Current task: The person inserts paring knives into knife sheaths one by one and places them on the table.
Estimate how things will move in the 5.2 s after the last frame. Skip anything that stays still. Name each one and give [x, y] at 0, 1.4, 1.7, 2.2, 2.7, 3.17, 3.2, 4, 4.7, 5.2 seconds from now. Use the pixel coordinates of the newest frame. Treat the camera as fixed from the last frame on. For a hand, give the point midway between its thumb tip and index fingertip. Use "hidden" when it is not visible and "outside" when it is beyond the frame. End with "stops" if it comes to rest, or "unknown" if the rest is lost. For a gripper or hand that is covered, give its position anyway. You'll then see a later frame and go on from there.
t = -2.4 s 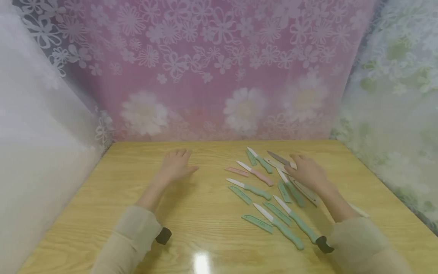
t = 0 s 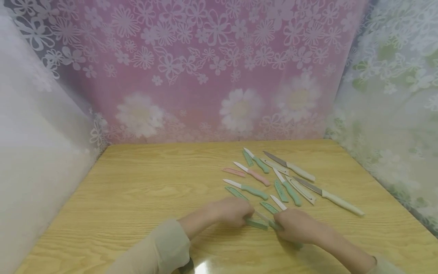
green-handled paring knife: [274, 225] [245, 187] [244, 189] [237, 186] [229, 183] [225, 184] [226, 185] [227, 181] stops
green knife sheath: [254, 223] [213, 159] [213, 162] [211, 158] [205, 158] [204, 158] [204, 158] [212, 160] [215, 161] [217, 161]
left hand: [249, 220] [217, 159] [215, 160] [213, 149] [207, 148] [206, 149] [206, 149] [215, 151] [218, 152] [220, 152]
right hand: [283, 230] [254, 196] [252, 195] [244, 193] [236, 191] [231, 191] [231, 192] [230, 188] [230, 185] [230, 182]

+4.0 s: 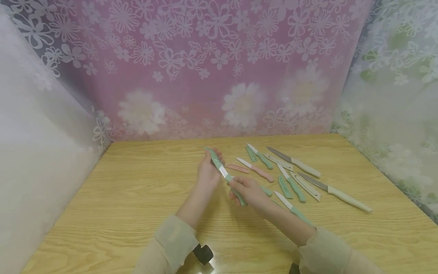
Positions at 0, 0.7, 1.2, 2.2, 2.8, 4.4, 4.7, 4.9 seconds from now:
green-handled paring knife: [229, 179] [230, 177] [230, 176] [228, 174] [159, 171] [131, 174] [130, 177] [129, 180]
green knife sheath: [214, 158] [218, 158] [220, 159] [215, 158] [161, 152] [136, 166] stops
left hand: [217, 148] [220, 149] [222, 149] [230, 168] [167, 162] [136, 179] [153, 161] [180, 159]
right hand: [233, 185] [233, 183] [233, 180] [234, 182] [244, 180] [258, 185] stops

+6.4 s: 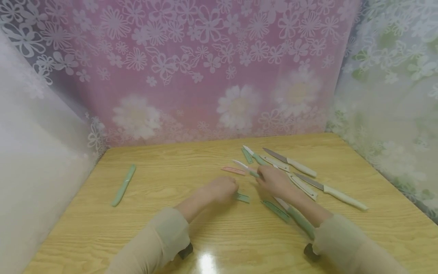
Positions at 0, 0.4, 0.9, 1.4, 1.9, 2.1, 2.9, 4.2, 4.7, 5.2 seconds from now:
green-handled paring knife: [255, 174] [256, 176] [253, 178] [247, 183] [248, 184] [246, 185] [241, 188] [236, 186] stops
green knife sheath: [240, 197] [237, 197] [222, 178] [217, 174] [216, 170] [215, 167] [211, 167] [214, 171] [218, 173] [220, 174]
left hand: [238, 194] [237, 196] [225, 178] [219, 172] [219, 168] [218, 165] [218, 162] [221, 168] [225, 169] [226, 171]
right hand: [263, 179] [265, 181] [262, 184] [255, 185] [255, 188] [253, 191] [247, 191] [241, 189] stops

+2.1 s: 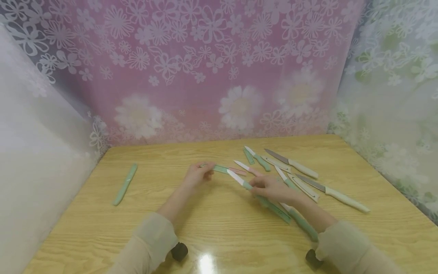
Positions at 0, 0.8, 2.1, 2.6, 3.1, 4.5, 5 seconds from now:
green-handled paring knife: [248, 186] [243, 189] [238, 187] [238, 186] [238, 187] [232, 183] [223, 176]
green knife sheath: [216, 167] [213, 167] [216, 172] [220, 173] [222, 174] [221, 166] [215, 158]
left hand: [220, 166] [220, 162] [223, 168] [227, 169] [228, 171] [233, 175] [226, 174]
right hand: [254, 192] [249, 192] [242, 189] [242, 189] [241, 189] [235, 187] [230, 180]

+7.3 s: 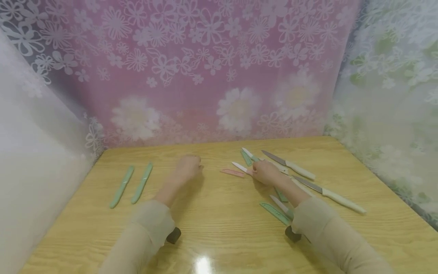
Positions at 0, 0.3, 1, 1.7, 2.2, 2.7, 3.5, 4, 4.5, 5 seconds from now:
pink-handled paring knife: [249, 172] [249, 172] [250, 172] [251, 172] [251, 179] [250, 181] [248, 183] [239, 184] stops
pink knife sheath: [233, 173] [233, 173] [235, 175] [224, 172] [217, 166] [217, 167] [215, 166] [210, 162] stops
left hand: [204, 168] [225, 170] [234, 176] [228, 173] [218, 165] [220, 165] [218, 163] [216, 157] stops
right hand: [256, 172] [255, 172] [255, 173] [256, 173] [255, 180] [253, 182] [251, 184] [243, 187] [240, 183] [239, 184]

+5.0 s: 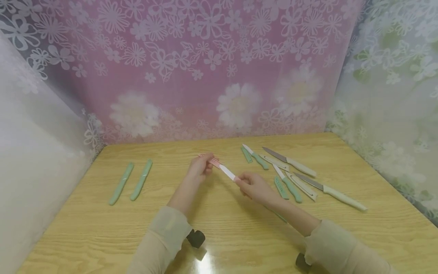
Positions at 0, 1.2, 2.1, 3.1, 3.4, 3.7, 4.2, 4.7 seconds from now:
pink knife sheath: [211, 161] [215, 162] [217, 164] stops
left hand: [219, 155] [224, 157] [225, 159] stops

